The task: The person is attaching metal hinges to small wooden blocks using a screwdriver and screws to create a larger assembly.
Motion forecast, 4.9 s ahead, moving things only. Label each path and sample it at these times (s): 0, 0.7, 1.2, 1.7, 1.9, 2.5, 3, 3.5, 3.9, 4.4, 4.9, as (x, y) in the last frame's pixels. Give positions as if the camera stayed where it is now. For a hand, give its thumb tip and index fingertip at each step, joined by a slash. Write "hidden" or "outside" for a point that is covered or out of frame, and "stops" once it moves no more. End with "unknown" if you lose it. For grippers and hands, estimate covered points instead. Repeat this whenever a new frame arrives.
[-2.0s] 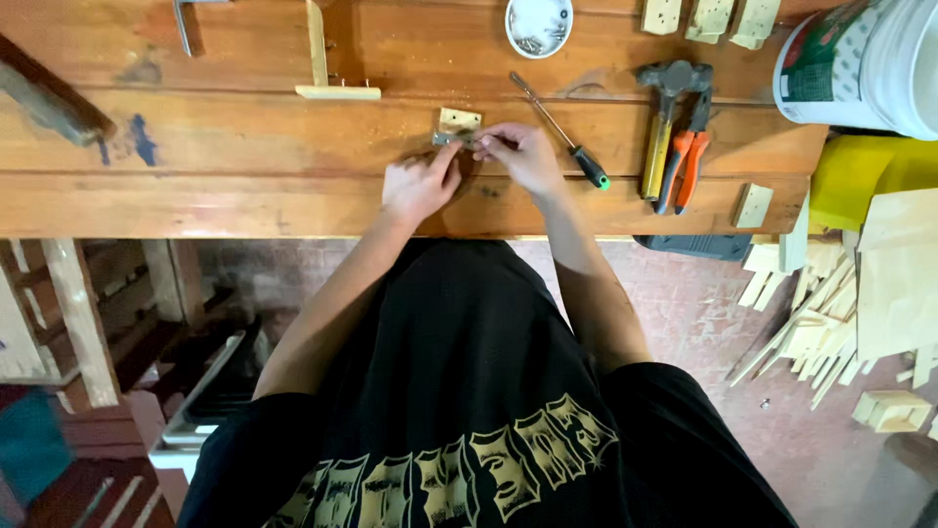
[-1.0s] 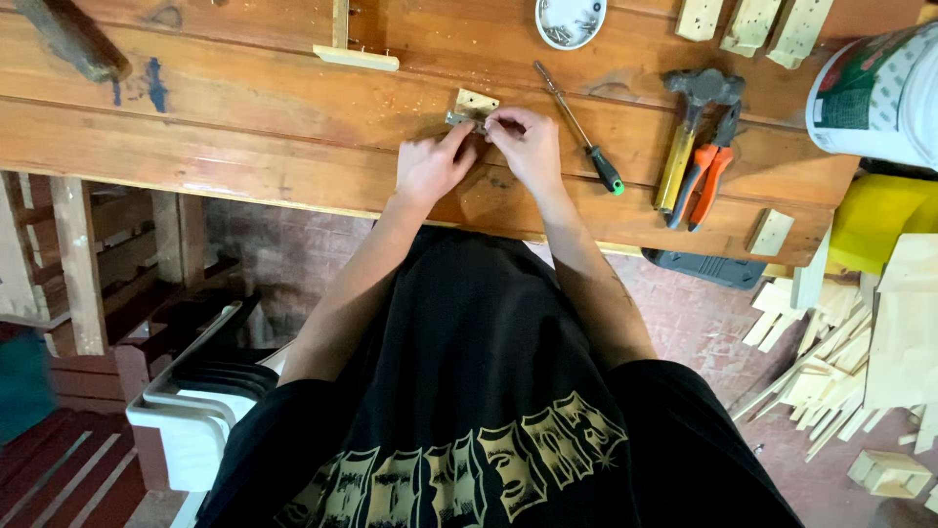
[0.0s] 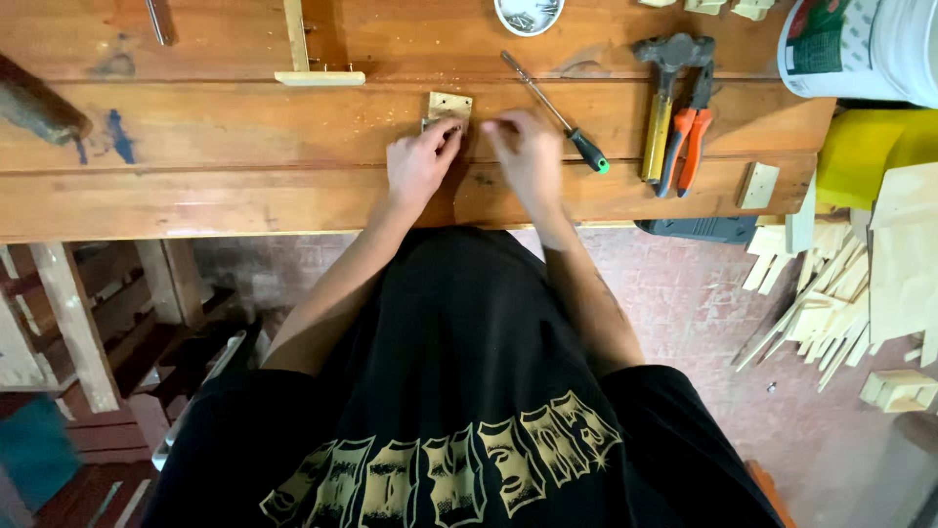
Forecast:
screwdriver with black and green handle: (564, 123) (538, 103) (502, 124) (496, 132) (497, 133) (473, 124) (468, 120) (479, 112) (473, 114) (476, 120) (490, 111)
left hand: (459, 133)/(461, 125) (451, 123)/(451, 119) (447, 124)/(447, 126) (445, 125)/(448, 125) (448, 126)/(450, 123) (447, 125)/(449, 118) (448, 126)/(450, 120) (448, 128)/(449, 122) (448, 128)/(442, 138) (447, 131)/(450, 126) (451, 130)/(446, 137)
right hand: (485, 134)/(491, 132) (539, 115)/(557, 102) (505, 125)/(527, 119) (495, 135)/(512, 125) (498, 133)/(516, 123) (474, 126)/(506, 107) (455, 129)/(503, 113) (443, 123)/(515, 111) (445, 120)/(507, 113) (459, 129)/(519, 122) (490, 89)/(530, 102)

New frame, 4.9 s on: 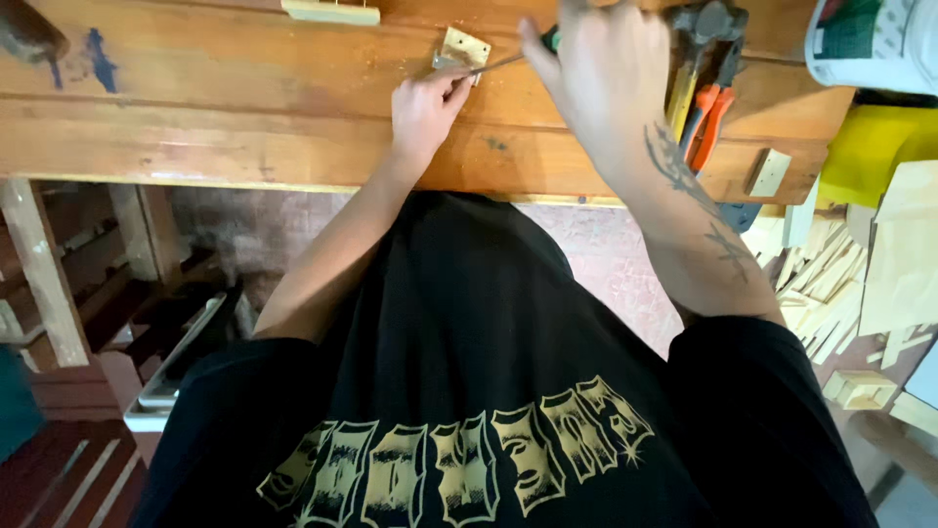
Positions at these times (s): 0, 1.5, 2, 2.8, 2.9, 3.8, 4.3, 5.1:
screwdriver with black and green handle: (522, 56) (564, 72) (543, 94) stops
metal angle bracket: (446, 62) (458, 40) (461, 41) (458, 45) stops
left hand: (468, 82)/(462, 90) (465, 90)/(435, 27) (474, 96)/outside (481, 90)/(457, 18) (480, 90)/(454, 18) (466, 96)/(436, 51) (462, 84)/(441, 53) (450, 47)/(449, 41)
right hand: (526, 28)/(569, 46) (584, 47)/(592, 43) outside outside outside (462, 46)/(456, 46) (459, 44)/(462, 33) (529, 135)/(556, 99)

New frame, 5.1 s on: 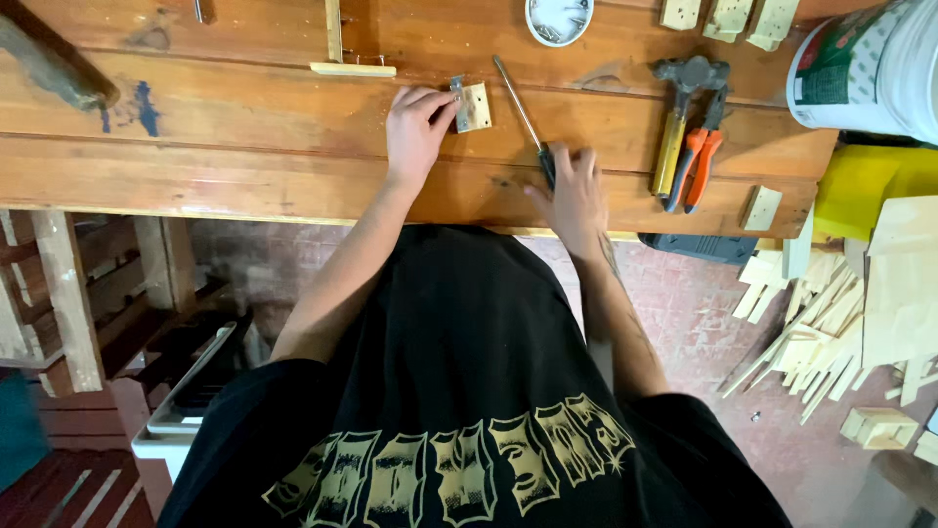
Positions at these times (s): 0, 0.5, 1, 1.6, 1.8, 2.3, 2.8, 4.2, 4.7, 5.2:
screwdriver with black and green handle: (536, 138) (570, 104) (495, 93) (488, 89) (482, 78) (484, 66) hidden (493, 90) (481, 87) (465, 75)
right hand: (528, 178)/(552, 146) (580, 112)/(596, 87) (493, 87)/(516, 56) (487, 86)/(506, 55) (491, 81)/(494, 25) (494, 67)/(489, 38) (443, 86)/(501, 68) (487, 97)/(501, 61) (479, 89)/(492, 54) (474, 75)/(462, 29)

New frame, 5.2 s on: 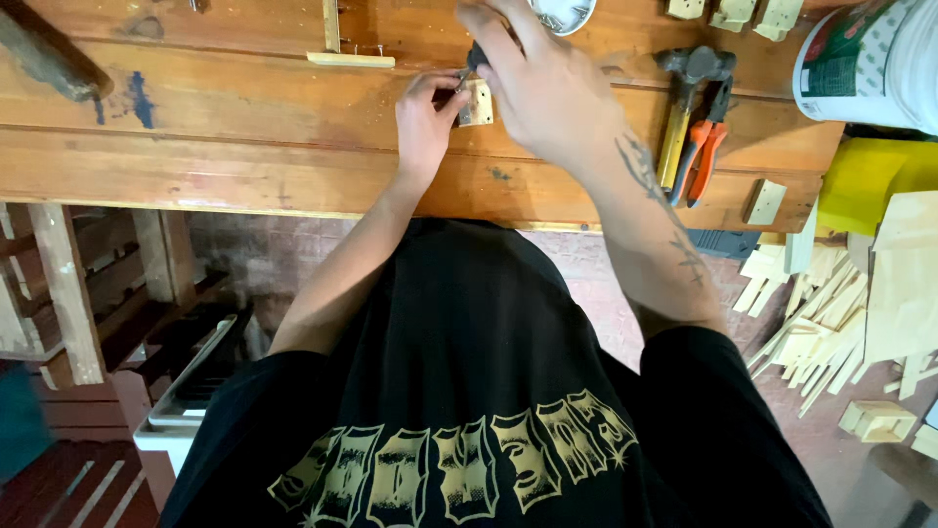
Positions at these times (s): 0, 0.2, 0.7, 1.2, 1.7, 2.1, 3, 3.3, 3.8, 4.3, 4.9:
screwdriver with black and green handle: (473, 62) (482, 64) (482, 64) (483, 64) (481, 64) (478, 83) (480, 69) (481, 63) (487, 80) hidden hidden
right hand: (483, 61)/(471, 12) (495, 55)/(480, 35) (460, 67)/(500, 41) (499, 55)/(519, 50) (507, 48)/(527, 48) (512, 72)/(493, 72) (523, 61)/(484, 28) (502, 74)/(475, 62) (502, 22)/(479, 16) (469, 56)/(503, 72) (508, 64)/(471, 64)

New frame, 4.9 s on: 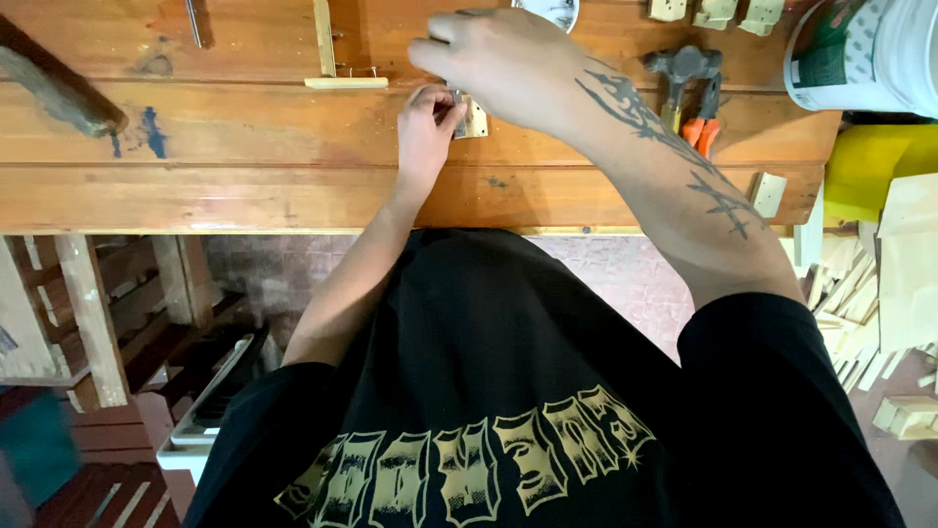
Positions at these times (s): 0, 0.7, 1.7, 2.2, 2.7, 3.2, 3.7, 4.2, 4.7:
screwdriver with black and green handle: hidden hidden hidden (661, 110) (640, 95) stops
small drilled wooden block: (473, 119) (471, 121) (472, 118) (467, 125) (456, 139) (436, 153) (424, 130) (428, 103) (455, 117)
metal angle bracket: (460, 116) (458, 120) (460, 114) (460, 98) (460, 124) (451, 133) (452, 115) (458, 89) (481, 108)
longer drilled wooden block: (667, 7) (667, 7) (667, 7) (667, 7) outside (535, 61) (475, 124) (478, 121) (487, 121)
left hand: (462, 105)/(453, 110) (462, 105)/(449, 112) (462, 103)/(450, 109) (463, 106)/(455, 106) (461, 156)/(455, 107) (433, 176)/(428, 135) (425, 161)/(429, 117) (430, 132)/(438, 89) (455, 146)/(467, 101)
right hand: (491, 70)/(454, 73) (476, 79)/(488, 70) unknown

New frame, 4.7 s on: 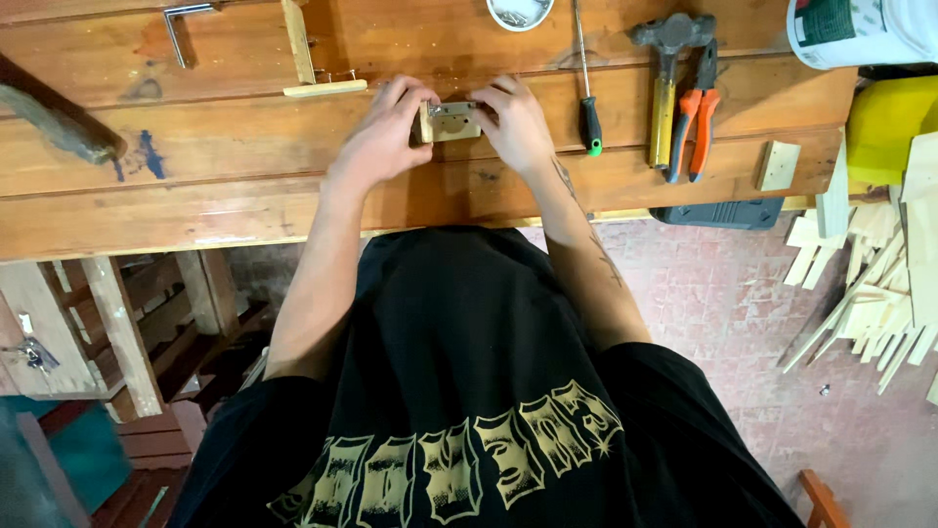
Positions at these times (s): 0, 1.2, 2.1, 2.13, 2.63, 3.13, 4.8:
small drilled wooden block: (425, 122) (435, 86) (439, 84) (439, 84) (438, 85) (438, 86) (432, 73)
longer drilled wooden block: (456, 123) (438, 116) (435, 114) (435, 114) (435, 117) (436, 115) (434, 104)
left hand: (428, 151)/(435, 105) (438, 141)/(442, 107) (438, 139)/(444, 108) (437, 139)/(444, 109) (440, 139)/(439, 111) (436, 142)/(449, 126) (451, 137)/(452, 118)
right hand: (473, 109)/(470, 100) (461, 133)/(460, 117) (457, 146)/(453, 123) (458, 145)/(454, 129) (458, 144)/(454, 144) (461, 146)/(461, 137) unknown

